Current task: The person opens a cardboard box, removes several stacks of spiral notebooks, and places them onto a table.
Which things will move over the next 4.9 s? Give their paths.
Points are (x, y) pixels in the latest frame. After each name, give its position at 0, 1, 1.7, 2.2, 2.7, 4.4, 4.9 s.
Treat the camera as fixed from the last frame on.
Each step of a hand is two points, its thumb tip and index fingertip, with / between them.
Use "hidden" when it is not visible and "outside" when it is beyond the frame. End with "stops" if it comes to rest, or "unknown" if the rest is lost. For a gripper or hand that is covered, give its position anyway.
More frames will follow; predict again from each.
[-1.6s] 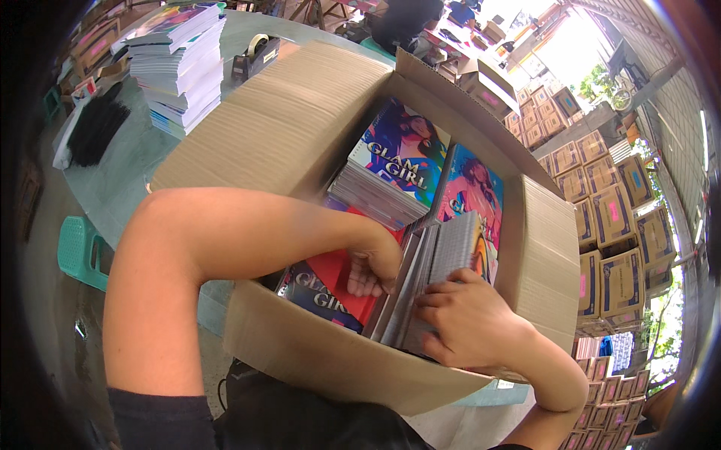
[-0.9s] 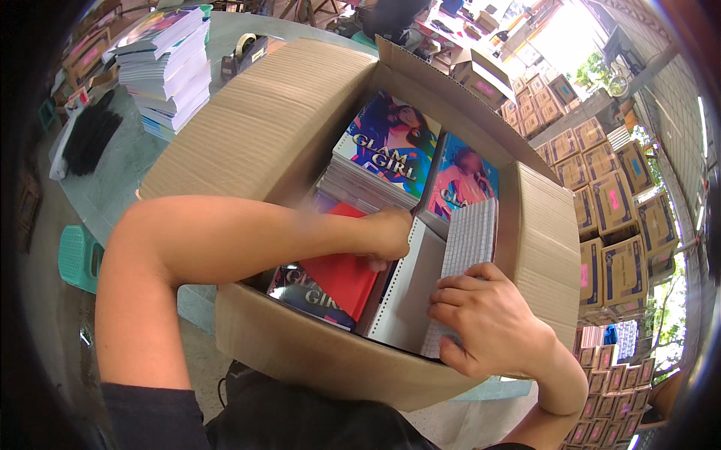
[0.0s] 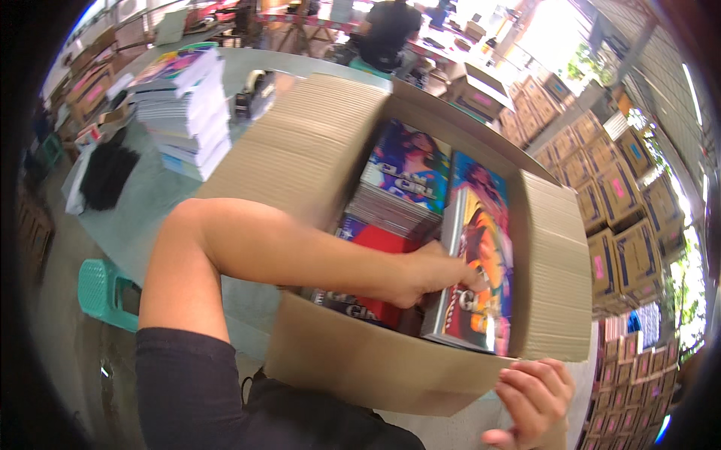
stack of orange-cover Glam Girl notebooks: (473, 270) (237, 169) (206, 170) stops
stack of orange-cover Glam Girl notebooks: (438, 289) (438, 289) (438, 289) (438, 289) (447, 296) (168, 201) (147, 242)
red paper sheet: (381, 245) (381, 245) (381, 245) (371, 280) (373, 277) (382, 272) (382, 272)
left hand: (483, 285)/(473, 273) (228, 170)/(230, 176) (190, 156)/(186, 149) (372, 285)/(390, 282) (362, 292)/(390, 289) (183, 173)/(215, 104) (165, 166)/(173, 139)
right hand: (483, 430)/(499, 379) (287, 318)/(275, 270) (393, 370)/(421, 323) (422, 372)/(434, 348) (403, 338)/(410, 296) (290, 231)/(251, 72) (180, 274)/(193, 276)

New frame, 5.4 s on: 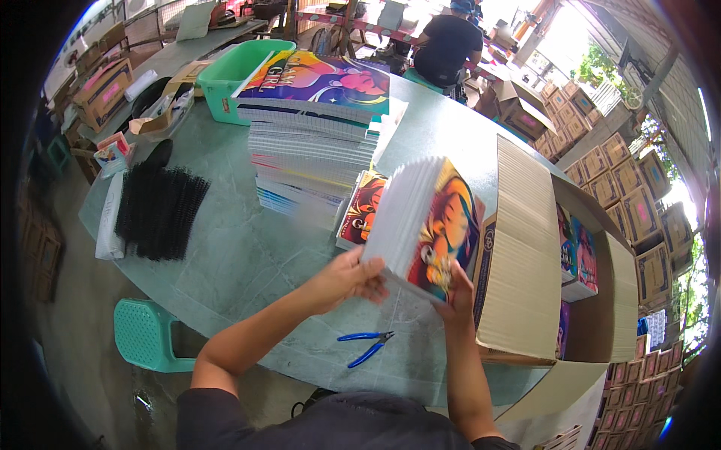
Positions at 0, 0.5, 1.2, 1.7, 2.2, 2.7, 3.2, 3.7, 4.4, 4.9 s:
stack of orange-cover Glam Girl notebooks: (426, 228) (394, 198) (403, 208) stops
left hand: (376, 253)/(390, 265) (336, 228)/(343, 244) (349, 245)/(340, 253) (526, 413)/(537, 407) (550, 377)/(564, 354) (572, 380)/(573, 356) (578, 211)/(557, 208) (550, 217)/(540, 229) (541, 238)/(538, 243) (543, 230)/(537, 238)
right hand: (456, 275)/(443, 261) (416, 208)/(404, 209) (390, 257)/(414, 246) (562, 377)/(587, 357) (532, 276)/(531, 265) (532, 268)/(531, 260) (548, 260)/(552, 248) (558, 258)/(560, 249) (565, 260)/(569, 247) (565, 262)/(568, 247)

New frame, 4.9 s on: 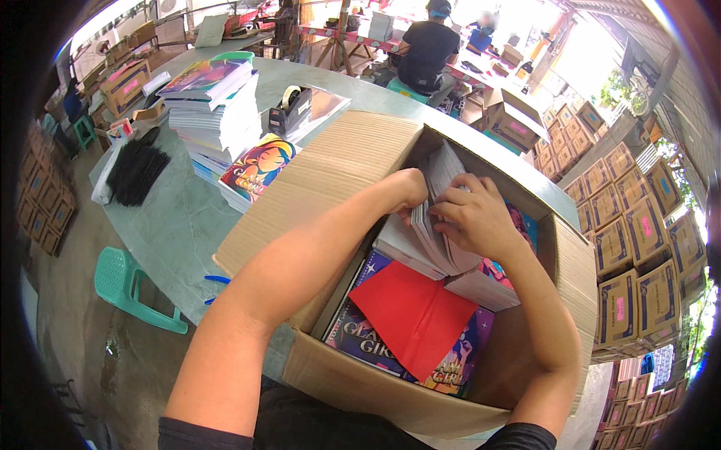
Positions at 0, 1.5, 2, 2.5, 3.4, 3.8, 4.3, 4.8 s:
stack of blue-purple Glam Girl notebooks: (451, 205) (456, 201) (475, 202) (262, 120) (250, 150) stops
stack of blue-purple Glam Girl notebooks: (406, 247) (406, 247) (406, 247) (406, 247) (406, 247) (406, 247) (429, 220) (434, 212)
left hand: (428, 201)/(422, 211) (456, 162)/(462, 196) (469, 181)/(469, 196) (218, 116)/(241, 131) (209, 163)/(213, 159) (278, 292)/(285, 279) (300, 278)/(305, 247) (436, 189)/(469, 153)
right hand: (441, 235)/(441, 212) (429, 240)/(426, 228) (535, 280)/(472, 300) (320, 92)/(334, 103) (265, 85)/(277, 91) (422, 256)/(430, 218) (417, 262)/(405, 219) (464, 205)/(472, 167)

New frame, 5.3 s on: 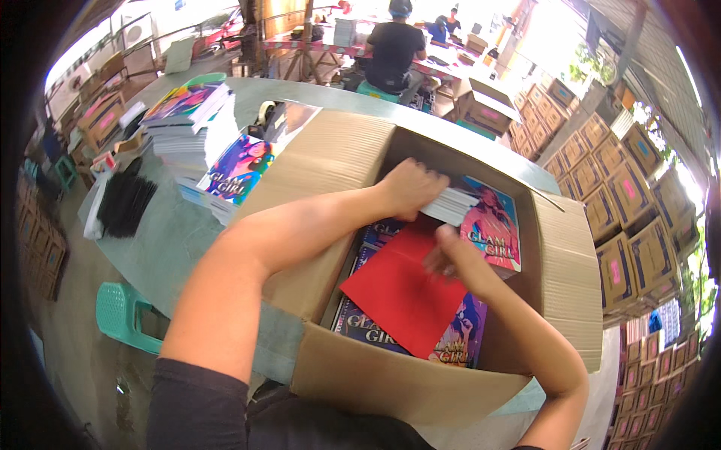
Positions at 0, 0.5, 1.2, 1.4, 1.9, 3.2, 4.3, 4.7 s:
stack of blue-purple Glam Girl notebooks: (439, 202) (371, 210) (198, 240) (176, 177) (239, 156) (240, 162) stops
stack of pink-cyan Glam Girl notebooks: (490, 225) (490, 225) (490, 225) (490, 225) (490, 225) (490, 225) (494, 207) (492, 209)
left hand: (411, 204)/(431, 184) (312, 239)/(323, 230) (179, 235)/(201, 211) (152, 187)/(174, 178) (233, 162)/(239, 165) (443, 248)/(444, 255) (449, 235)/(446, 242) (452, 230)/(452, 241)
right hand: (441, 240)/(430, 250) (440, 170)/(419, 171) (204, 211)/(208, 194) (278, 4)/(267, 15) (478, 306)/(476, 283) (428, 372)/(432, 363) (482, 246)/(479, 231) (481, 246)/(480, 229)

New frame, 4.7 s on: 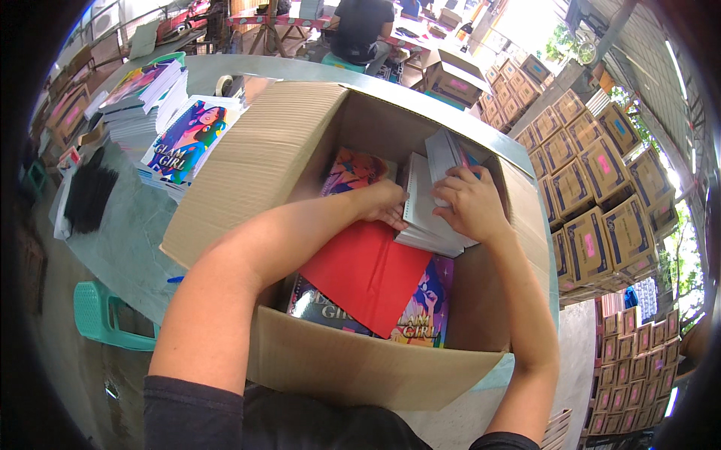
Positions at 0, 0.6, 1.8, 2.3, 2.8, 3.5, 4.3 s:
stack of pink-cyan Glam Girl notebooks: (453, 174) (453, 181) (444, 188) (423, 121) (186, 128) (183, 113) (183, 113)
stack of pink-cyan Glam Girl notebooks: (428, 231) (428, 231) (428, 231) (428, 231) (428, 231) (428, 231) (433, 201)
left hand: (410, 197)/(410, 209) (411, 194)/(412, 202) (444, 192)/(438, 198) (310, 92)/(353, 107) (145, 128)/(153, 131) (121, 140)/(121, 113) (428, 197)/(415, 207)
right hand: (440, 213)/(438, 195) (425, 222)/(431, 205) (463, 278)/(476, 266) (540, 166)/(456, 161) (212, 112)/(225, 119) (160, 69)/(188, 62) (438, 362)/(464, 347)

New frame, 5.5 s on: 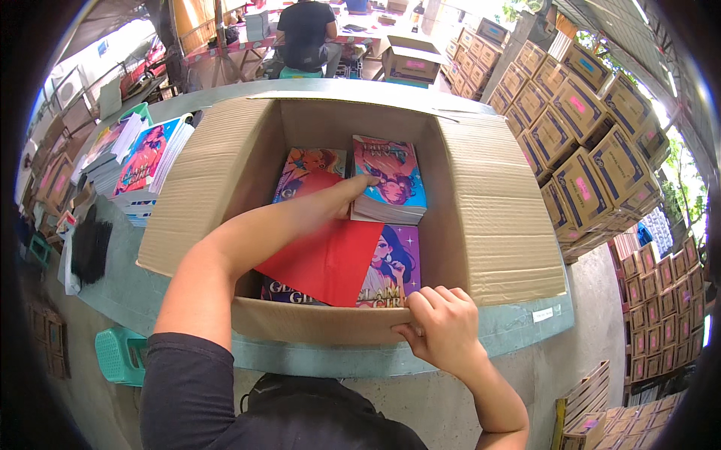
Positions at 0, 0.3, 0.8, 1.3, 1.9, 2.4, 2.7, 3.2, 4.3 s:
stack of pink-cyan Glam Girl notebooks: (389, 178) (387, 177) (388, 176) (278, 251) (206, 126) (140, 145) (131, 147) (137, 144) (137, 140)
red paper sheet: (324, 253) (324, 253) (324, 253) (324, 253) (324, 253) (324, 253) (324, 253) (324, 253) (321, 223)
left hand: (382, 178)/(382, 191) (373, 175)/(372, 187) (386, 175)/(380, 186) (272, 220)/(306, 184) (124, 61)/(124, 14) (121, 158)/(129, 163) (104, 187)/(100, 167) (115, 174)/(117, 166) (359, 265)/(365, 241)
right hand: (399, 328)/(416, 311) (397, 328)/(415, 311) (398, 332)/(415, 310) (300, 261)/(344, 151) (245, 90)/(251, 88) (166, 122)/(179, 128) (180, 102)/(202, 108) (185, 90)/(188, 104) (492, 334)/(507, 303)

